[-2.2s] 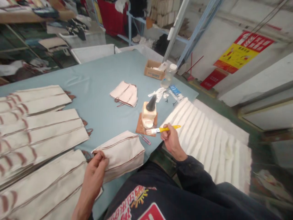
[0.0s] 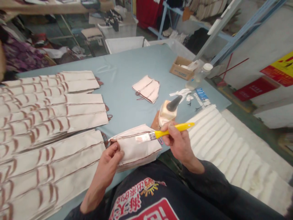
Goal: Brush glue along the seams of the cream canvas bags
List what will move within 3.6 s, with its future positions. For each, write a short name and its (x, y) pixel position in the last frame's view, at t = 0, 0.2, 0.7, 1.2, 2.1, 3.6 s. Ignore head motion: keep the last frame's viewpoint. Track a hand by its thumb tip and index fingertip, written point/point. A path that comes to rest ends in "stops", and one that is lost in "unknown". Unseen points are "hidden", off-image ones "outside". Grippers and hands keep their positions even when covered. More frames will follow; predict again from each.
yellow-handled glue brush: (165, 132) (149, 136) (140, 136) (157, 145) (152, 160) (152, 140)
cream canvas bag with brown trim: (135, 147) (134, 151) (133, 158) (133, 159) (129, 155) (124, 148)
left hand: (127, 151)/(129, 147) (127, 156)/(128, 147) (122, 161)/(122, 154) (120, 152)/(120, 149) (122, 154)/(118, 149) (121, 161)/(126, 169)
right hand: (171, 123)/(163, 131) (150, 130)/(142, 138) (140, 136)/(134, 139) (159, 138)/(150, 145) (147, 155)/(142, 162) (148, 132)/(147, 145)

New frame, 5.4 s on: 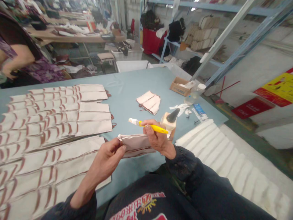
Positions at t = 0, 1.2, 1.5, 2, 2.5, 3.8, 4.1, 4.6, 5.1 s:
yellow-handled glue brush: (149, 126) (155, 141) (156, 136) (161, 149) (153, 162) hidden (148, 140) (148, 145) (156, 154)
cream canvas bag with brown trim: (136, 145) (135, 156) (131, 149) (131, 145) (129, 148) (125, 149) (131, 155) (131, 161) (131, 161)
left hand: (127, 146)/(123, 153) (126, 152)/(120, 163) (121, 155)/(127, 160) (123, 157)/(129, 161) (123, 158)/(129, 164) (124, 156)/(127, 158) (125, 153)/(123, 157) (128, 158)/(125, 157) (126, 158)/(121, 158)
right hand: (145, 124)/(141, 124) (150, 139)/(144, 143) (155, 130)/(147, 138) (152, 145)/(146, 153) (145, 158)/(142, 166) unknown

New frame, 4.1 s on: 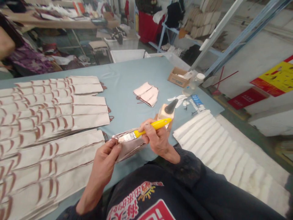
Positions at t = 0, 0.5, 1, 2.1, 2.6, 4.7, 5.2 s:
yellow-handled glue brush: (146, 130) (145, 134) (154, 142) (168, 125) (170, 123) (189, 132) (186, 128)
cream canvas bag with brown trim: (129, 145) (129, 149) (129, 148) (129, 143) (129, 138) hidden hidden
left hand: (123, 144)/(121, 148) (126, 149)/(122, 148) (124, 149)/(119, 149) (119, 134)/(117, 138) (122, 125)/(120, 131) (146, 110)/(146, 106) (151, 106)/(150, 103)
right hand: (144, 122)/(138, 131) (142, 133)/(135, 136) (147, 143)/(139, 146) (171, 119)/(164, 124) (170, 117)/(169, 122) (196, 126)/(186, 133) unknown

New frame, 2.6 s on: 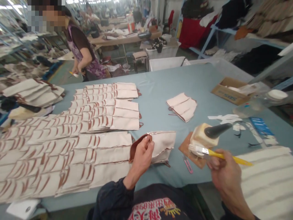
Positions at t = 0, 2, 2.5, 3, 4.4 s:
yellow-handled glue brush: (219, 156) (249, 178) (247, 172) (243, 165) (218, 128)
cream canvas bag with brown trim: (155, 147) hidden hidden (128, 144) (128, 144)
cream canvas bag with brown trim: (182, 106) (182, 106) (181, 104) (166, 111) (206, 194)
left hand: (158, 141)/(154, 146) (179, 123)/(180, 119) (185, 119)/(184, 115) (160, 101)/(160, 102) (140, 173)/(141, 157)
right hand: (221, 148)/(216, 153) (268, 174)/(243, 176) unknown

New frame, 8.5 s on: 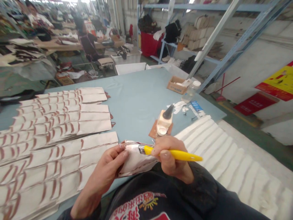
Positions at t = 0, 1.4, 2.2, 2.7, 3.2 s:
yellow-handled glue brush: (163, 153) hidden (143, 113) (159, 138) (158, 140)
cream canvas bag with brown trim: (138, 159) (137, 163) (135, 144) (130, 149) (127, 139)
left hand: (133, 152)/(137, 149) (131, 160)/(137, 159) (128, 156)/(123, 165) (123, 153)/(120, 164) (122, 150)/(120, 160)

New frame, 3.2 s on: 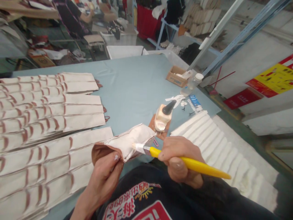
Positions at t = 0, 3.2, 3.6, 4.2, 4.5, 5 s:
yellow-handled glue brush: (176, 161) hidden (164, 160) (149, 113) (156, 126) (160, 196)
cream canvas bag with brown trim: (126, 145) (130, 154) (124, 155) (131, 142) (133, 156) (131, 150)
left hand: (121, 158)/(119, 173) (112, 151)/(115, 148) (108, 152)/(112, 147) (120, 155)/(118, 163) (120, 160)/(120, 172) (122, 162)/(121, 175)

